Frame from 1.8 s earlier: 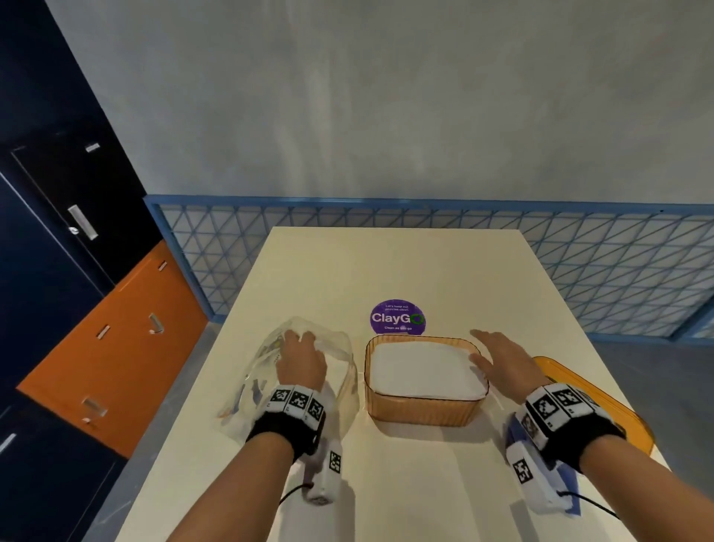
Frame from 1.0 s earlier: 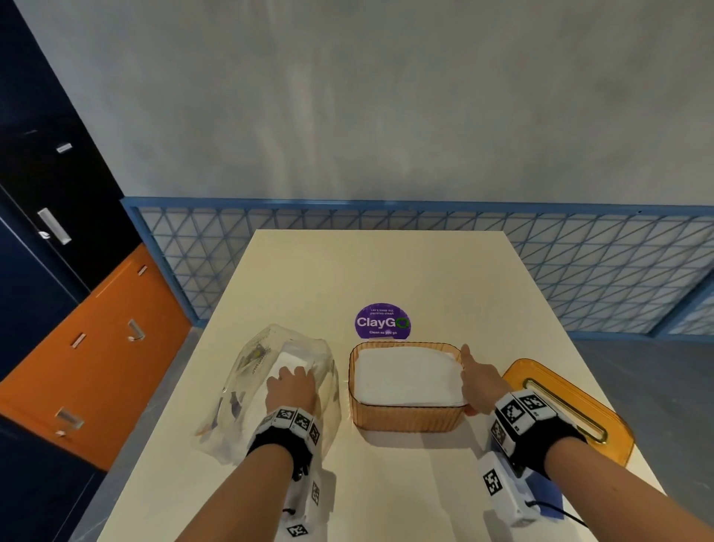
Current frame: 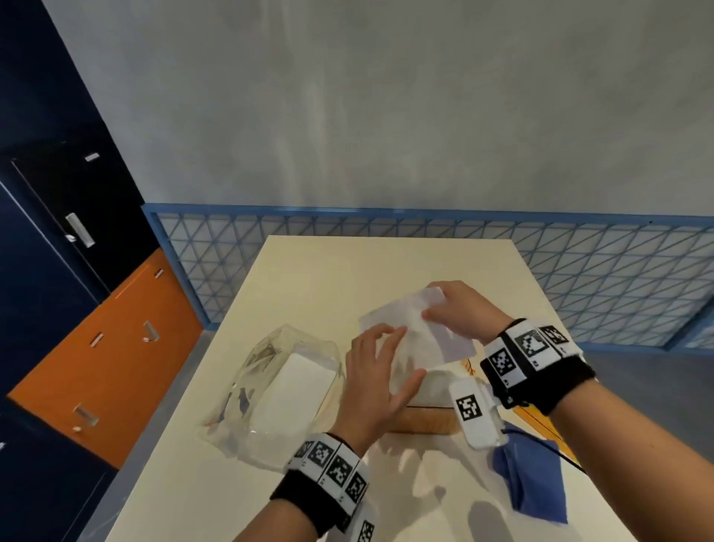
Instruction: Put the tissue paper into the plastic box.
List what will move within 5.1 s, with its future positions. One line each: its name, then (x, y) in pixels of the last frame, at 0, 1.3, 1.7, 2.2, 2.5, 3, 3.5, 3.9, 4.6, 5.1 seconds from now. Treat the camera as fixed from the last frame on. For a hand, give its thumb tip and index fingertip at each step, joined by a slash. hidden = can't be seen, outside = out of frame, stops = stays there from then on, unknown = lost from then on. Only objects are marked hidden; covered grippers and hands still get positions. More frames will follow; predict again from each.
white tissue paper bundle: (415, 330) (420, 372) (415, 379) stops
white tissue paper bundle: (292, 393) (292, 393) (292, 393) (292, 393) (292, 393) (292, 393) (292, 393) (292, 393) (292, 393) (293, 366)
left hand: (423, 365)/(406, 330) (371, 370)/(364, 319) (397, 389)/(411, 362) (368, 384)/(402, 363) (375, 371)/(386, 368) (316, 398)/(307, 386) (308, 383)/(300, 383) (310, 388)/(306, 374) (314, 440)/(318, 387) (297, 390)/(297, 381)
right hand: (425, 311)/(420, 310) (457, 369)/(459, 335) (434, 397)/(417, 365) (429, 387)/(429, 366) (441, 381)/(424, 370) (470, 367)/(464, 345) stops

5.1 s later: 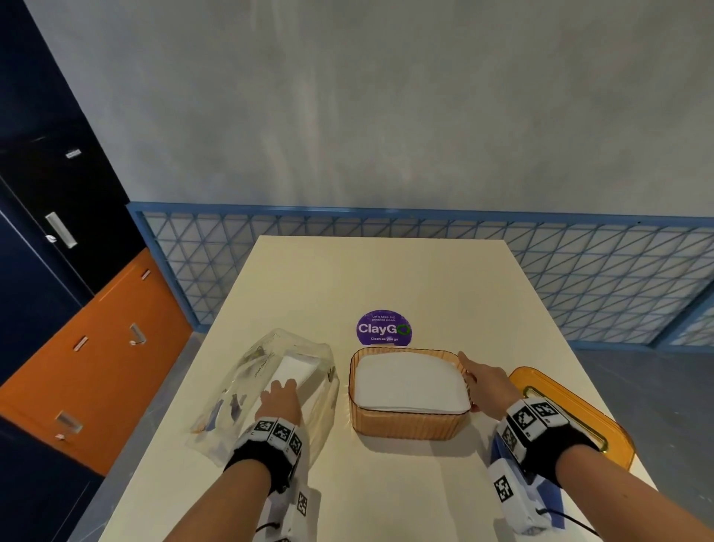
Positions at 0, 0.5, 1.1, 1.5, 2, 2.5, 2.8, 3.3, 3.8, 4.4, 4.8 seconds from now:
white tissue paper bundle: (288, 377) (367, 305) (416, 341) (433, 331) (441, 334) (440, 343) (446, 335) (435, 376) (439, 384) (441, 403) (437, 403)
left hand: (290, 396)/(291, 387) (337, 338)/(344, 324) (366, 325)/(360, 325) (375, 323)/(371, 306) (392, 335)/(387, 319) (392, 343)/(381, 326) (386, 340)/(382, 327) (366, 363)/(364, 362) (394, 380)/(401, 337) (406, 410)/(408, 374) (396, 393)/(401, 357)
right hand: (468, 373)/(461, 348) (403, 280)/(387, 318) (433, 325)/(421, 304) (439, 312)/(435, 290) (442, 340)/(449, 330) (451, 352)/(449, 332) (453, 336)/(455, 329) (448, 367)/(456, 369) (435, 372)/(435, 338) (439, 408)/(426, 372) (438, 405)/(432, 367)

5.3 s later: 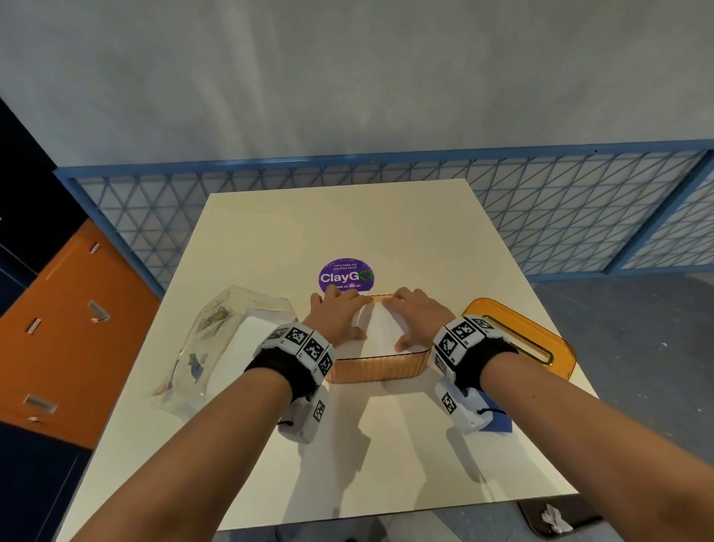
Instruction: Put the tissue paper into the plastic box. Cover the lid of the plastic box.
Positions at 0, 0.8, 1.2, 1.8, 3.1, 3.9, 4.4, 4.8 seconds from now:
orange slotted plastic lid: (519, 340) (519, 340) (519, 340) (519, 340) (519, 340) (514, 336) (426, 300) (392, 316)
left hand: (366, 330)/(371, 294) (355, 304)/(352, 306) (354, 321)/(352, 318) (346, 323)/(351, 323) (390, 338)/(379, 318) (400, 345)/(397, 320) (404, 339)/(397, 322) (370, 356)/(374, 359)
right hand: (394, 346)/(385, 303) (396, 334)/(384, 294) (394, 314)/(389, 308) (408, 320)/(406, 323) (409, 321)/(420, 302) (490, 362)/(508, 306) (419, 341)/(410, 258) (390, 355)/(370, 274)

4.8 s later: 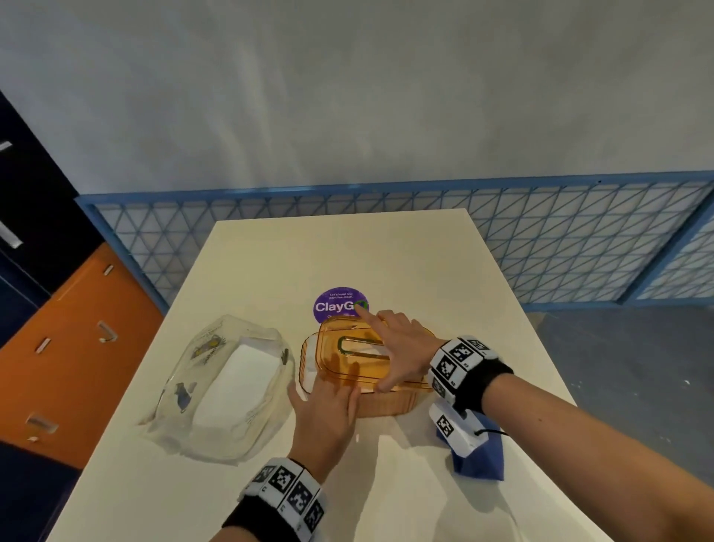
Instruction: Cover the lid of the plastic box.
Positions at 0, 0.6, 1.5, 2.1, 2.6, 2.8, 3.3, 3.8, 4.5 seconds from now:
white tissue paper bundle: (357, 355) (357, 355) (357, 355) (355, 359) (355, 355) (356, 355) (359, 350) (358, 346) (358, 326)
orange slotted plastic lid: (374, 352) (343, 359) (352, 358) (335, 367) stops
left hand: (353, 392)/(359, 394) (305, 371)/(304, 365) (344, 352)/(349, 343) (349, 360)/(358, 351) (333, 346)/(329, 348) (321, 350)/(322, 351) (319, 339)/(317, 346) (312, 336)/(313, 342) (315, 314)/(315, 321)
right hand: (373, 391)/(357, 307) (354, 401)/(340, 321) (385, 352)/(390, 319) (360, 363)/(350, 345) (384, 349)/(383, 346) (396, 347)/(393, 347) (410, 350)/(411, 349) (404, 341)/(404, 344) (404, 314)/(407, 320)

